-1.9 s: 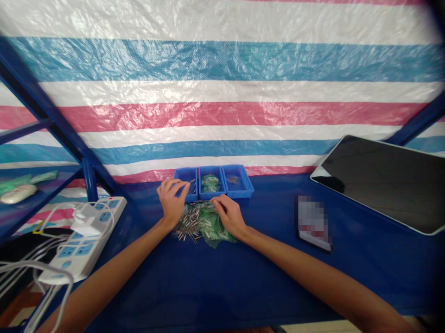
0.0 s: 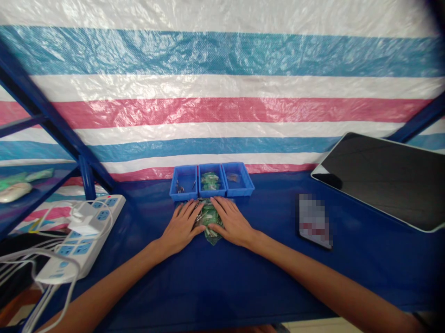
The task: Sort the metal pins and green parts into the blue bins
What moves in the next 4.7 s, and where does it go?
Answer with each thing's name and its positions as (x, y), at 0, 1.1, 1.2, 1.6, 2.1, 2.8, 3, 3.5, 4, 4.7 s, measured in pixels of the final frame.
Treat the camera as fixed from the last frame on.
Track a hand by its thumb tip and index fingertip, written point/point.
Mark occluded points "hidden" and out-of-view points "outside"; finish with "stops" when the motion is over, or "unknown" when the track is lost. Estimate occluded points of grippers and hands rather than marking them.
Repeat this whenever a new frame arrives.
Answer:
metal pin: hidden hidden hidden hidden (243, 240) (215, 209) (207, 200) stops
left hand: (204, 227)/(204, 205) (194, 215)/(199, 210) (194, 215)/(199, 211) (195, 212)/(199, 210) (194, 198)/(199, 199) (193, 198)/(198, 197) (195, 198)/(198, 196) (204, 205)/(205, 202) stops
right hand: (210, 226)/(211, 200) (223, 212)/(217, 208) (229, 202)/(224, 202) (251, 231)/(253, 225) (247, 233)/(247, 228) (236, 219)/(236, 224) (213, 204)/(212, 206) (212, 204)/(211, 204) (214, 203)/(212, 202) (215, 203)/(214, 206)

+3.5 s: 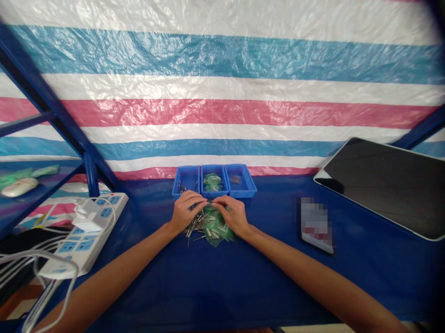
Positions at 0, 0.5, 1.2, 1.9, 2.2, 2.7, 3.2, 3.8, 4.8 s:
left hand: (206, 205)/(207, 202) (204, 202)/(206, 201) (204, 204)/(204, 201) (204, 204)/(204, 202) (203, 203)/(205, 203) (204, 204)/(207, 200) (203, 202)/(204, 202) (204, 204)/(205, 202) (196, 199)/(201, 194)

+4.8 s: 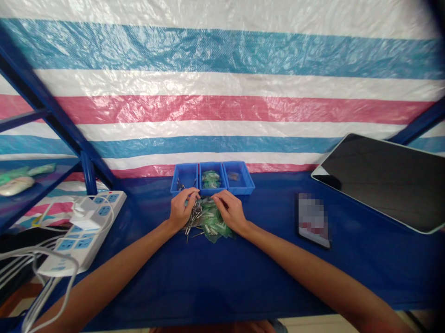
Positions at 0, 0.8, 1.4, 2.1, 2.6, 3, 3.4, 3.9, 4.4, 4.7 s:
metal pin: hidden hidden hidden hidden (177, 233) (177, 233) (185, 215) (195, 194) (210, 194) (208, 198)
left hand: (195, 196)/(200, 192) (197, 197)/(202, 190) (199, 199)/(204, 193) (200, 199)/(201, 200) (184, 184)/(184, 179) (190, 188)/(190, 187) (179, 232)/(177, 230) (196, 196)/(196, 198) (203, 202)/(205, 197) (203, 204)/(204, 201)

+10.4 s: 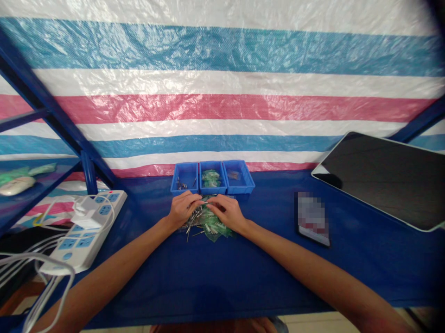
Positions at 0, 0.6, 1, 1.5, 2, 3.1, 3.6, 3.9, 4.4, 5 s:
metal pin: (204, 202) (207, 197) (207, 200) (206, 201) (206, 201) (194, 185) hidden hidden hidden hidden
left hand: (202, 204)/(201, 199) (201, 201)/(202, 199) (201, 202)/(201, 202) (201, 203)/(200, 204) (201, 204)/(202, 202) (191, 190)/(194, 187) (193, 192)/(197, 191) (196, 195)/(201, 194) (198, 195)/(202, 193) (204, 201)/(205, 199)
right hand: (209, 207)/(207, 204) (214, 202)/(211, 203) (212, 204)/(210, 204) (213, 205)/(210, 204) (211, 205)/(208, 205) (214, 202)/(212, 205) (211, 207)/(215, 199) (211, 206)/(215, 202) (215, 197)/(214, 201) (217, 199)/(214, 194)

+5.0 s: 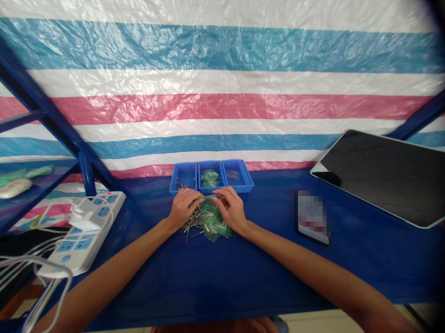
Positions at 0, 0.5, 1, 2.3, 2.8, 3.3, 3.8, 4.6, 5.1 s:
left hand: (203, 201)/(203, 199) (199, 201)/(202, 198) (202, 202)/(201, 202) (193, 199)/(201, 195) (198, 200)/(202, 196) stops
right hand: (215, 199)/(212, 194) (211, 202)/(210, 204) (212, 201)/(211, 198) (218, 199)/(209, 193) (215, 199)/(210, 196) stops

